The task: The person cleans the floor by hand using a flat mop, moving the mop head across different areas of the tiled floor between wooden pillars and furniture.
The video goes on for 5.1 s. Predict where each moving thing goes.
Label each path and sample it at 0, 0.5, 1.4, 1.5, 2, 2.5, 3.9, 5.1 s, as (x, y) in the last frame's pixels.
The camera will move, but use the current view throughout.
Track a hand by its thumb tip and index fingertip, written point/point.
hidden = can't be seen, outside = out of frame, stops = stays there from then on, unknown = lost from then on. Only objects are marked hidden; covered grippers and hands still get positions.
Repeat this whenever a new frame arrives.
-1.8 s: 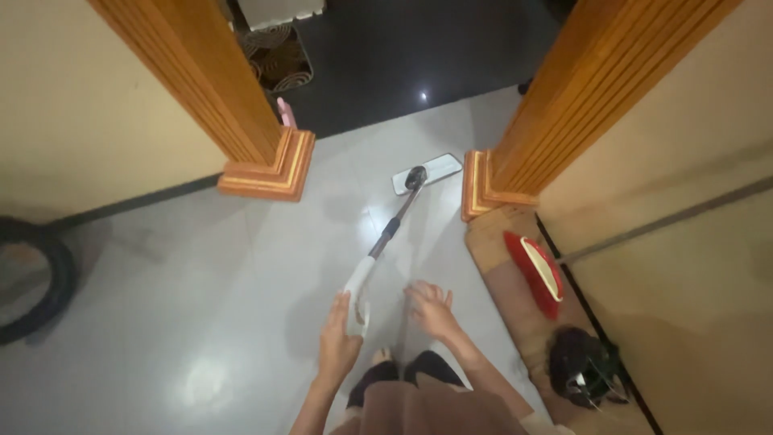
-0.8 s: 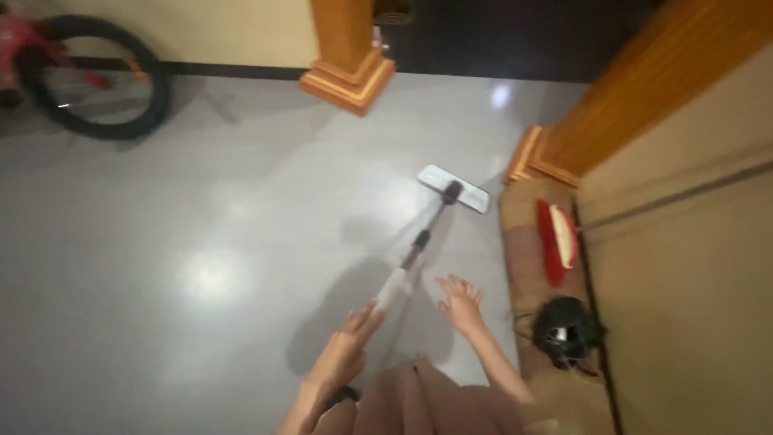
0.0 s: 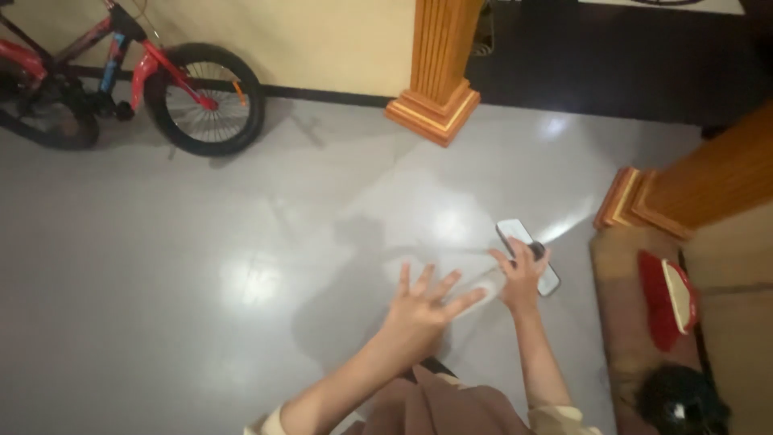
flat mop with white handle: (512, 272) (525, 204) (524, 142) (535, 149) (553, 217) (520, 241) (293, 208) (524, 245)
left hand: (442, 308)/(481, 287) (462, 207)/(504, 183) (424, 155)/(467, 148) (439, 161)/(482, 155) (465, 221)/(505, 210) (415, 248)/(454, 244) (191, 222)/(215, 215) (434, 262)/(475, 257)
right hand: (499, 267)/(492, 250) (506, 222)/(512, 199) (481, 203)/(509, 185) (482, 220)/(510, 208) (442, 341)/(458, 339) (407, 365)/(423, 358) (239, 284)/(256, 276) (384, 352)/(407, 346)

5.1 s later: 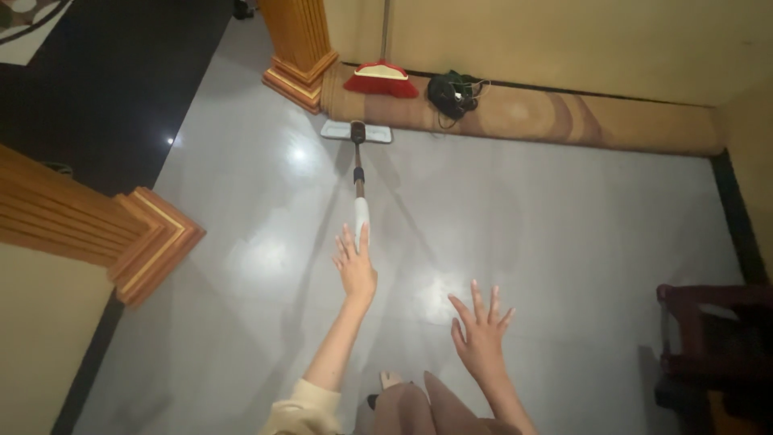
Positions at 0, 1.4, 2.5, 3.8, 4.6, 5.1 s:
flat mop with white handle: (359, 176) outside (425, 281) (451, 163) (481, 294) outside
left hand: (362, 265)/(365, 223) outside (418, 394)/(415, 353) (444, 244)/(450, 192) (491, 420)/(494, 364) outside
right hand: (455, 322)/(451, 298) outside (540, 382)/(565, 349) (557, 295)/(562, 276) outside/(595, 415) outside

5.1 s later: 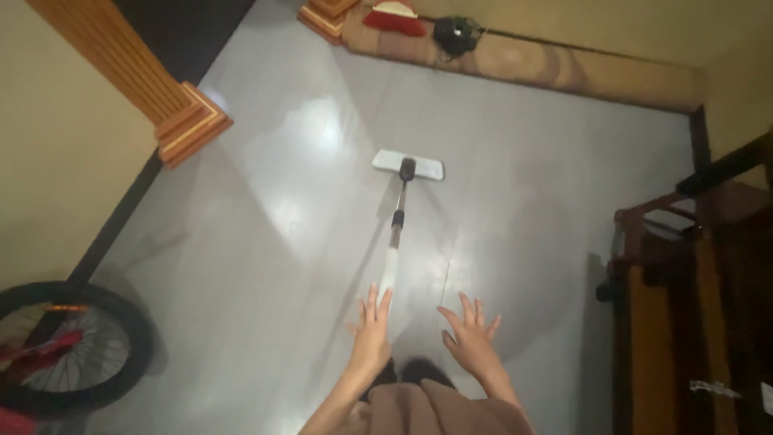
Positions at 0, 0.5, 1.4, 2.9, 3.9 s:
flat mop with white handle: (397, 220) (395, 298) (355, 256) (460, 85) (456, 85)
left hand: (382, 341)/(387, 291) outside/(400, 383) (294, 334)/(316, 293) (442, 142)/(448, 109) (441, 159)/(446, 123)
right hand: (444, 337)/(440, 312) (464, 421)/(461, 393) (400, 403)/(401, 375) (521, 229)/(525, 209) (538, 228)/(542, 207)

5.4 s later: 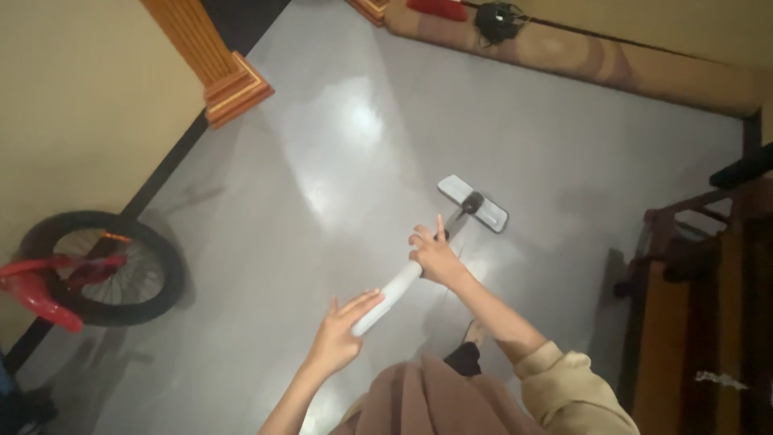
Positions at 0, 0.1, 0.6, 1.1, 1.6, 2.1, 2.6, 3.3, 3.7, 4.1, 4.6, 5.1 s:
flat mop with white handle: (437, 242) (441, 240) (464, 203) (520, 142) (562, 77) (615, 41) (627, 35) (584, 49) (551, 76) (518, 123) (495, 209) (481, 293)
left hand: (352, 338)/(382, 297) (354, 340)/(385, 297) (411, 289)/(425, 246) (469, 221)/(480, 180) (517, 142)/(530, 104) (574, 116)/(591, 76) (581, 106)/(597, 66) (532, 123)/(549, 85) (498, 157)/(514, 121) (462, 214)/(476, 177) (442, 334)/(454, 293) (411, 419)/(431, 373)
right hand: (422, 273)/(416, 263) (422, 269)/(417, 260) (452, 265)/(452, 235) (521, 271)/(515, 255) (605, 213)/(601, 200) (657, 196)/(655, 182) (657, 170)/(652, 156) (613, 188)/(607, 175) (576, 233)/(573, 218) (569, 275)/(564, 260) (558, 385)/(551, 364) (499, 409)/(499, 378)

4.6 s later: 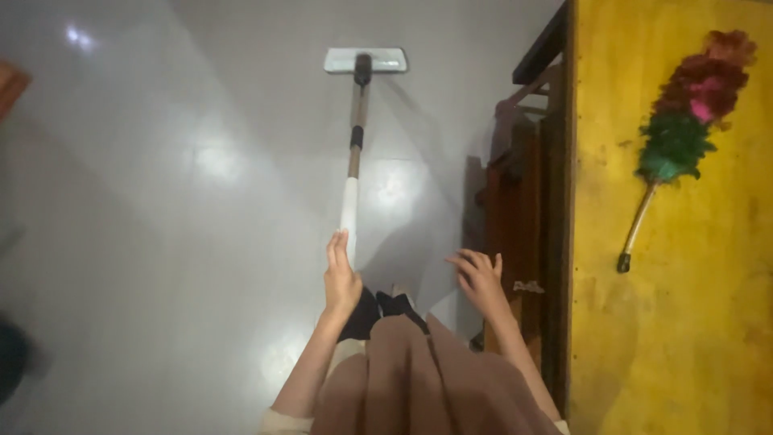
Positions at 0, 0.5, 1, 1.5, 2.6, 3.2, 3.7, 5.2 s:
flat mop with white handle: (356, 138) (364, 222) (328, 301) (355, 272) (473, 88) outside outside (458, 204)
left hand: (347, 272)/(343, 231) (340, 354)/(342, 309) outside/(272, 416) (285, 413)/(295, 369) (449, 196)/(449, 154) (447, 100)/(443, 56) (465, 92)/(455, 49) (428, 335)/(469, 330)
right hand: (460, 276)/(450, 261) (419, 316)/(412, 289) (324, 324)/(315, 317) (354, 305)/(338, 289) (551, 211)/(561, 188) (571, 144)/(599, 112) (564, 141)/(599, 106) (433, 238)/(438, 231)

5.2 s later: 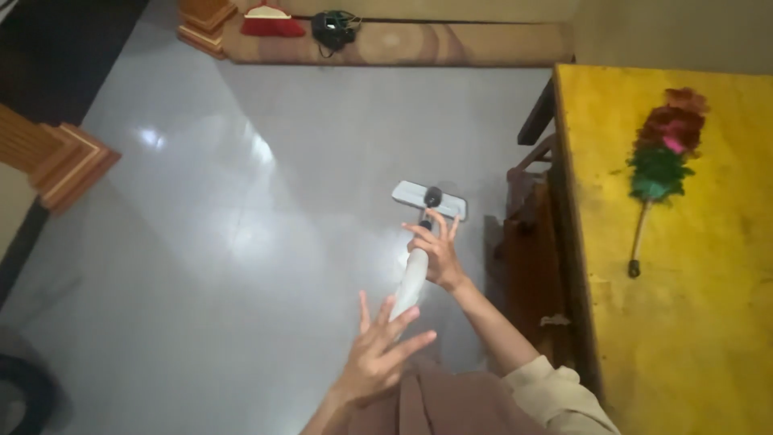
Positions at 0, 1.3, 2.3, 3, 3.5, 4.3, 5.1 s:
flat mop with white handle: (425, 227) (493, 126) (474, 61) (500, 27) outside outside outside
left hand: (394, 347)/(429, 337) (470, 224)/(478, 189) (440, 142)/(448, 114) (473, 88)/(468, 64) outside outside outside
right hand: (411, 264)/(413, 256) (530, 190)/(530, 173) (473, 125)/(471, 101) (484, 74)/(481, 61) (462, 27)/(464, 17) outside outside

